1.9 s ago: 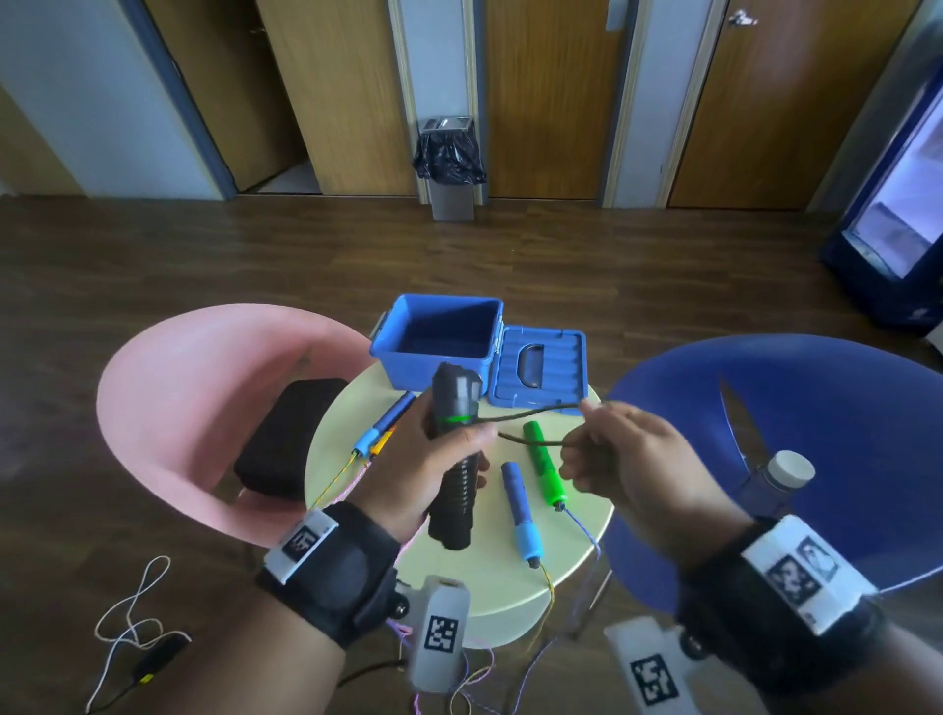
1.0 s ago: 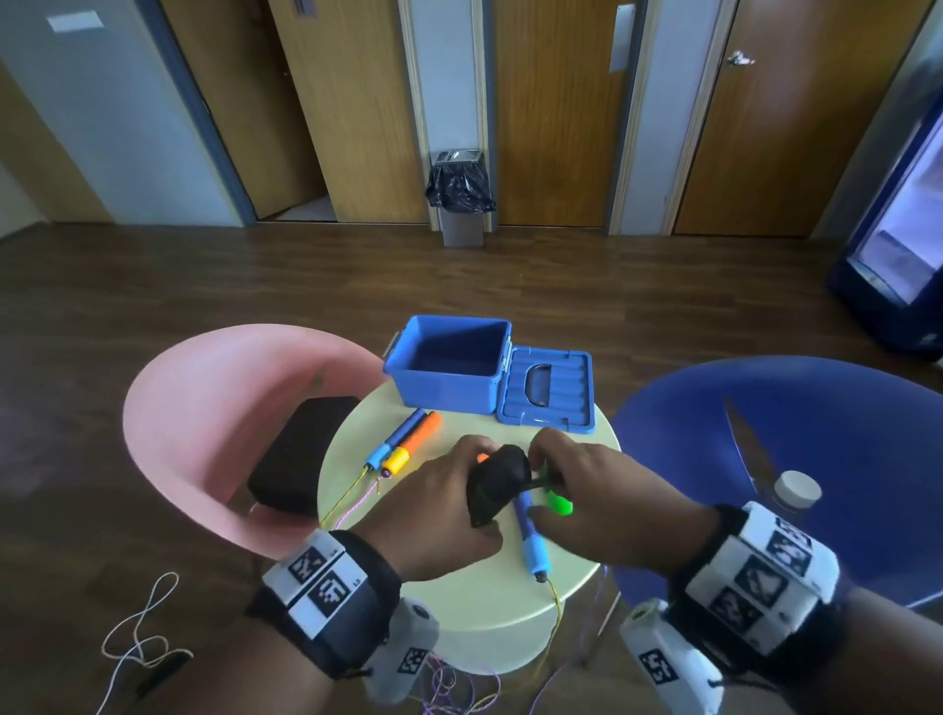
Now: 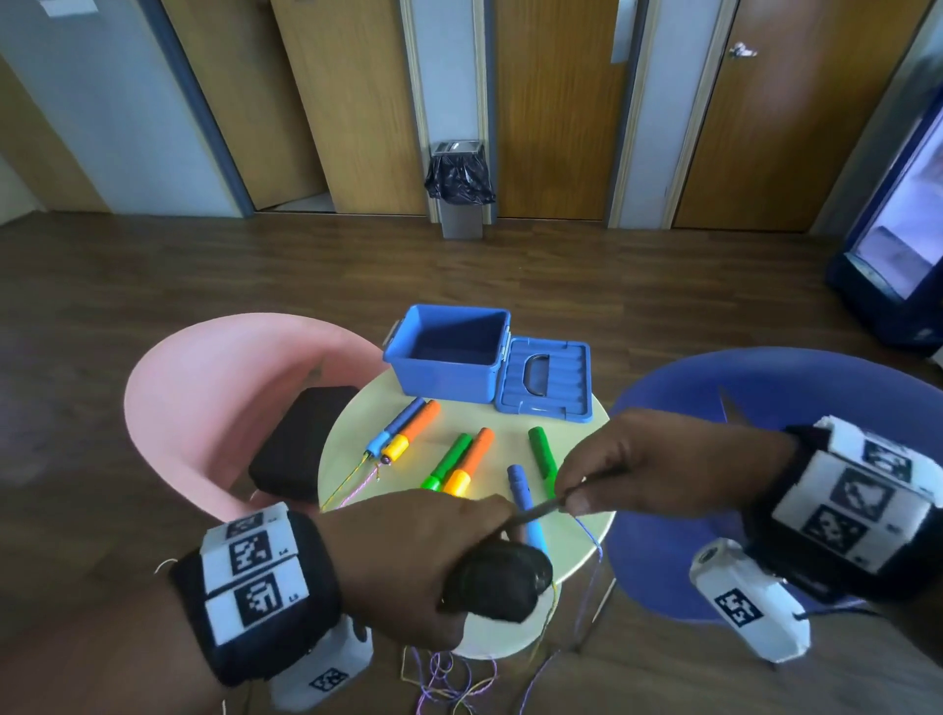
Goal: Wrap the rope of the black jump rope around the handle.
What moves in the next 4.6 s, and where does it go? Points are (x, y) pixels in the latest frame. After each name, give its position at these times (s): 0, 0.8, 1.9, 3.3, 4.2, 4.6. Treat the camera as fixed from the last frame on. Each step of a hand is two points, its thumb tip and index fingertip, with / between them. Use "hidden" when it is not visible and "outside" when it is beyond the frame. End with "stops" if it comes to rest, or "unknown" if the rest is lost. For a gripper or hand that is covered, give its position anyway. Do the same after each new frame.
black jump rope: (495, 579) (430, 524) (459, 561) (400, 461) (404, 431) (403, 388)
left hand: (478, 601)/(522, 535) (459, 510)/(483, 514) (484, 520)/(511, 498) (396, 377)/(461, 399) (383, 362)/(434, 391) (374, 327)/(416, 340)
right hand: (565, 503)/(558, 502) (507, 467)/(523, 465) (493, 407)/(523, 396) (402, 638)/(451, 343) (407, 551)/(434, 377) (417, 501)/(450, 352)

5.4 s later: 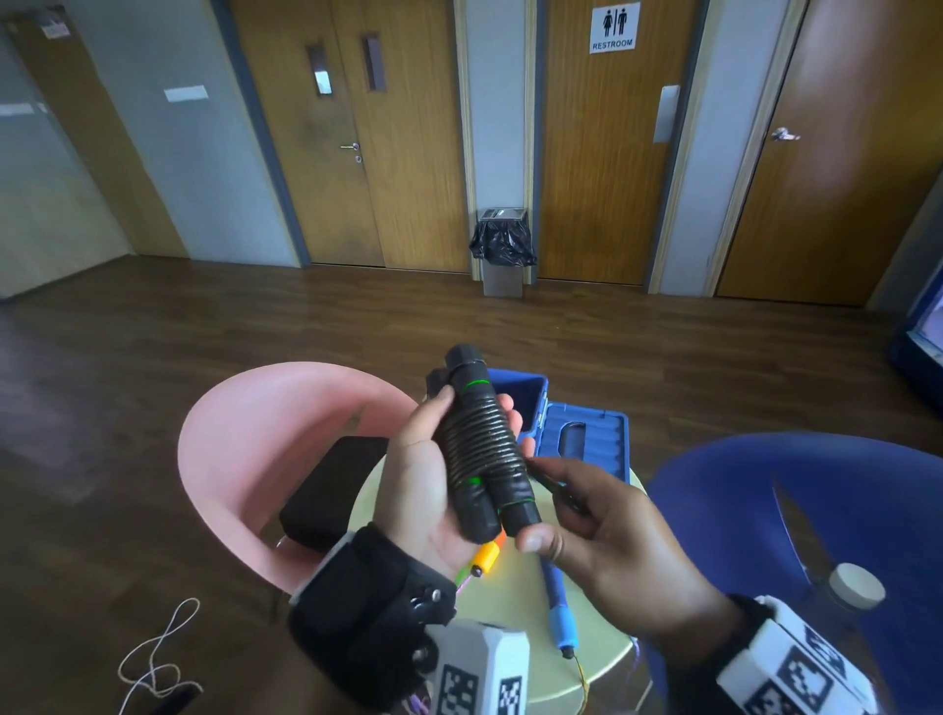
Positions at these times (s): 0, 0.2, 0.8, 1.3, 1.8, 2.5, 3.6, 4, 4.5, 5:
black jump rope: (480, 445) (485, 452) (478, 465) (482, 483) (486, 488) (503, 484) (508, 477) (485, 482) (474, 517) (484, 535)
left hand: (457, 386)/(494, 390) (458, 398)/(495, 406) (456, 427)/(485, 443) (463, 425)/(495, 443) (477, 420)/(491, 443) (480, 412)/(498, 419) (512, 448)/(511, 452) (505, 465)/(487, 469) (499, 498)/(482, 486) (524, 523)/(507, 515)
right hand: (525, 544)/(514, 478) (521, 526)/(513, 503) (515, 505)/(502, 522) (505, 532)/(506, 544) (487, 550)/(533, 547) (502, 550)/(532, 547) (511, 533)/(523, 552) (493, 556)/(510, 602) (511, 594)/(515, 602) (522, 569)/(518, 486)

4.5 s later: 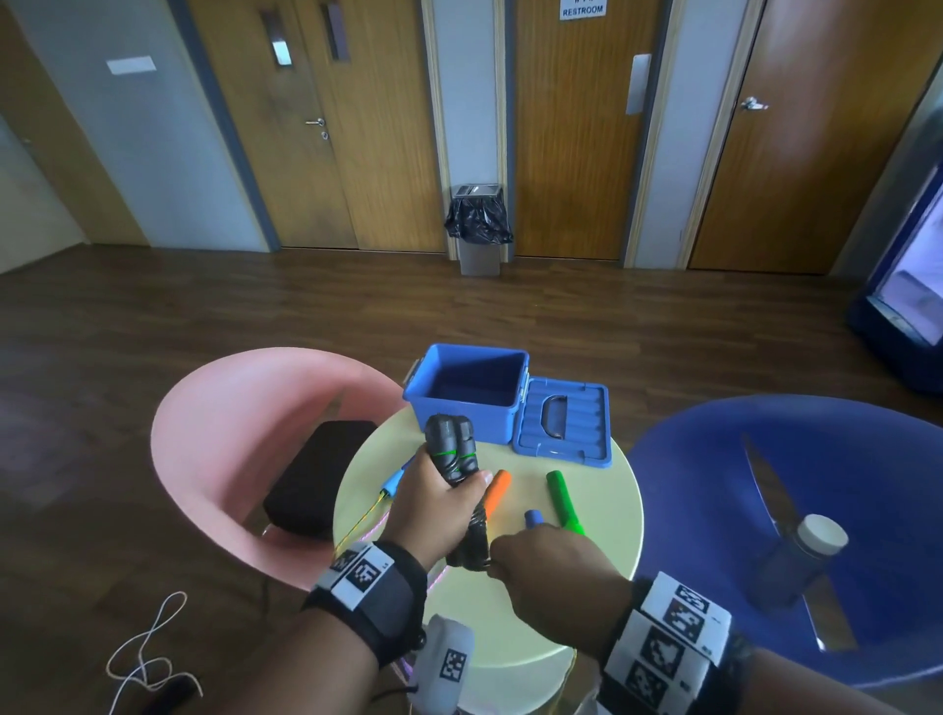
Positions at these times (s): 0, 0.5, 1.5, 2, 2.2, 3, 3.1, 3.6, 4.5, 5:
black jump rope: (461, 489) (471, 506) (462, 482) (450, 477) (454, 481) (432, 493) (437, 497) (443, 490) (450, 474) (449, 481)
left hand: (485, 470)/(467, 460) (511, 493)/(493, 486) (425, 415)/(447, 431) (452, 412)/(447, 429) (445, 422)/(453, 430) (409, 431)/(420, 445) (411, 431)/(424, 445) (395, 437)/(422, 457) (404, 437)/(418, 435) (403, 451)/(421, 458)
right hand: (501, 561)/(505, 569) (511, 536)/(503, 457) (466, 521)/(460, 516) (463, 518)/(459, 518) (468, 519)/(459, 519) (469, 510)/(477, 537) (470, 511)/(470, 534) (463, 504)/(467, 512) (482, 478)/(483, 452) (484, 480)/(478, 453)

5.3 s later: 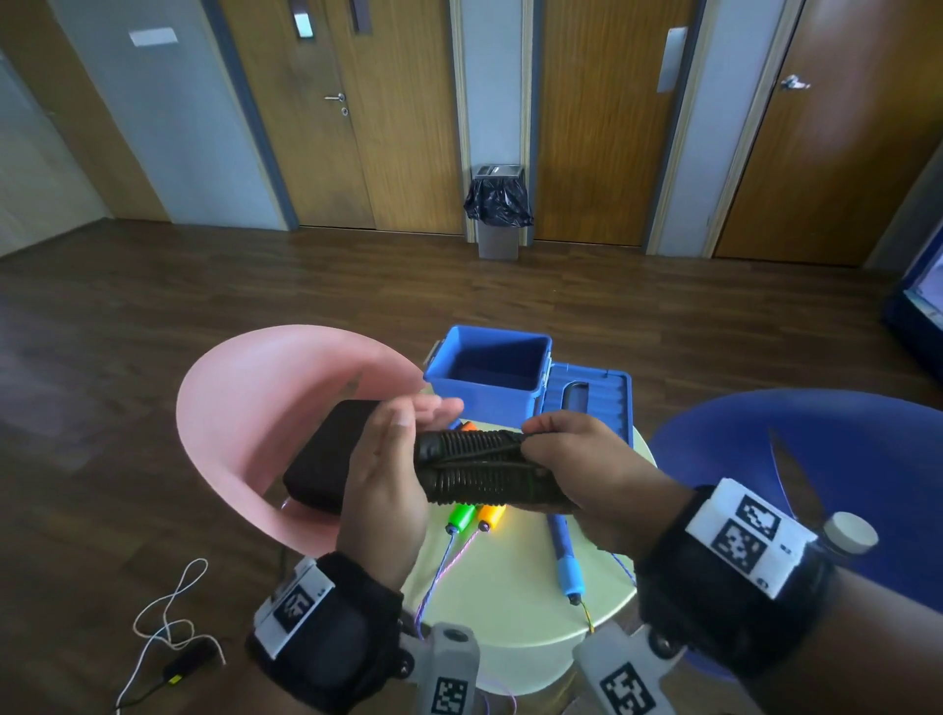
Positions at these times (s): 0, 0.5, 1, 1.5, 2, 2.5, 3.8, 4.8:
black jump rope: (483, 466) (512, 448) (510, 461) (507, 472) (514, 507) (514, 457) (340, 330) (270, 297)
left hand: (404, 411)/(444, 408) (459, 411)/(465, 445) (444, 414)/(460, 464) (456, 443)/(468, 479) (536, 562)/(534, 502) (545, 497)/(525, 458) (358, 326)/(384, 308) (258, 269)/(311, 276)
right hand: (522, 455)/(513, 450) (554, 442)/(556, 421) (552, 455)/(559, 430) (549, 466)/(563, 440) (532, 491)/(539, 460) (526, 427)/(553, 426) (363, 286)/(379, 290) (297, 309)/(310, 286)

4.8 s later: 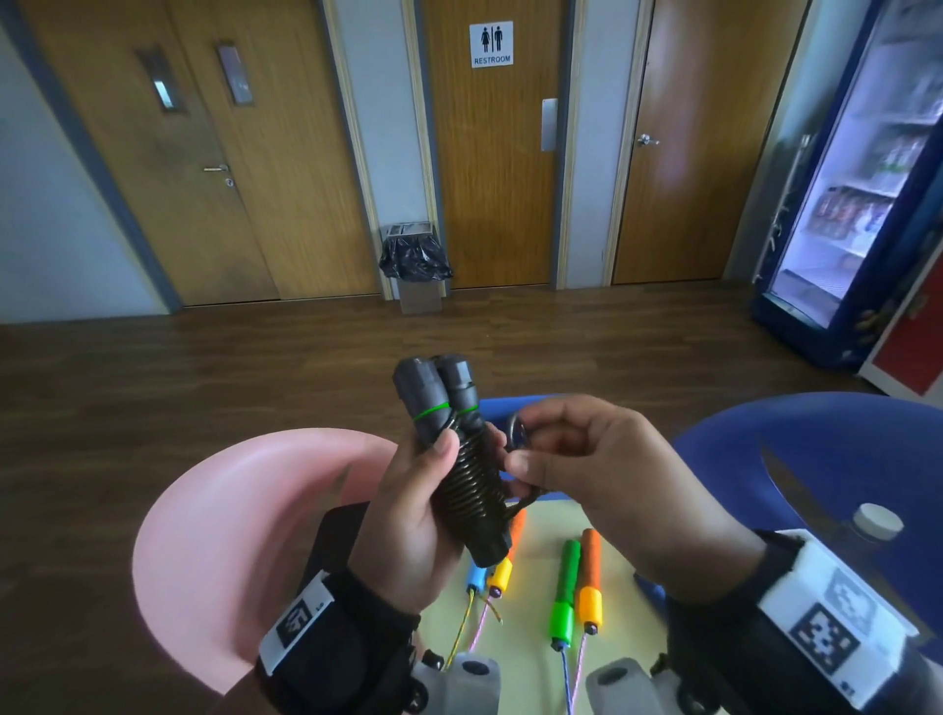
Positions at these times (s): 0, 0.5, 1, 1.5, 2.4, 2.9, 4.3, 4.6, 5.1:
black jump rope: (460, 460) (455, 449) (458, 453) (465, 468) (486, 469) (493, 473) (506, 461) (570, 449) (756, 435)
left hand: (459, 431)/(485, 418) (466, 463)/(486, 416) (476, 460)/(490, 427) (485, 476)/(494, 432) (510, 488)/(535, 439) (522, 495)/(523, 434) (527, 468)/(525, 427) (606, 453)/(583, 413) (799, 444)/(745, 401)
right hand: (508, 469)/(511, 435) (511, 462)/(494, 458) (540, 471)/(506, 437) (567, 500)/(517, 454) (580, 498)/(544, 462) (609, 554)/(570, 527) (539, 467)/(548, 509) (615, 459)/(623, 491) (786, 432)/(821, 468)

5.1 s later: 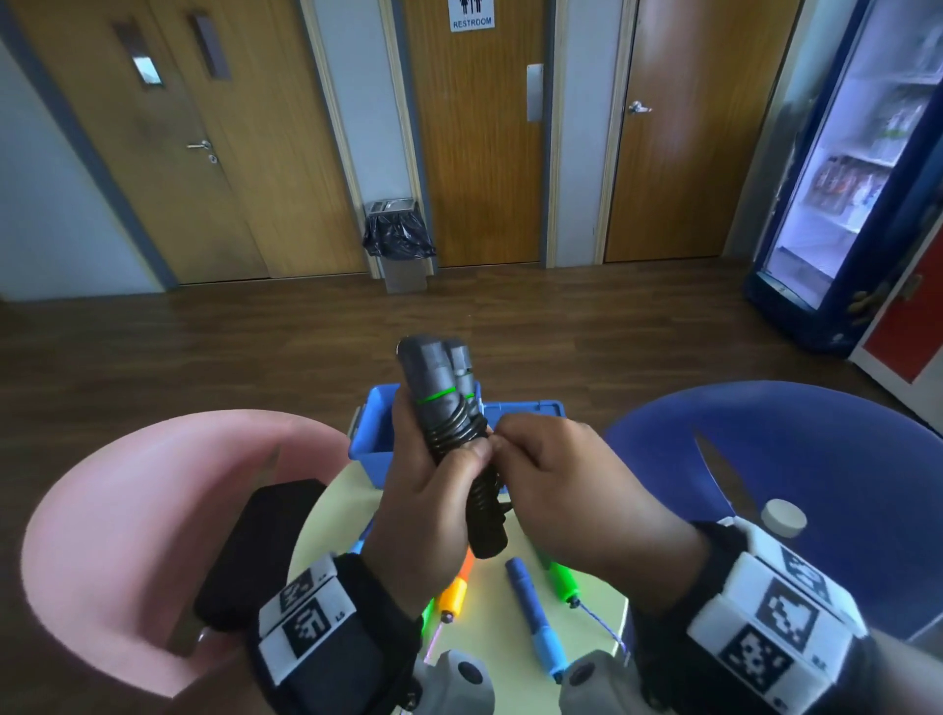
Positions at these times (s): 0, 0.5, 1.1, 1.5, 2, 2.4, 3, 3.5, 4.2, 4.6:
black jump rope: (458, 439) (519, 444) (570, 453) (562, 458) (550, 441) (579, 444) (585, 435) (536, 435) (577, 429) (597, 419)
left hand: (487, 451)/(472, 401) (553, 454)/(532, 408) (603, 466)/(572, 401) (590, 471)/(576, 414) (572, 451)/(563, 409) (616, 468)/(594, 412) (619, 466)/(627, 397) (569, 444)/(554, 405) (619, 458)/(582, 377) (641, 446)/(603, 365)
right hand: (492, 436)/(516, 476) (553, 454)/(573, 491) (587, 454)/(616, 502) (574, 458)/(599, 498) (594, 471)/(617, 516) (618, 471)/(637, 513) (590, 440)/(631, 490) (576, 442)/(588, 490) (611, 428)/(641, 483) (643, 420)/(654, 472)

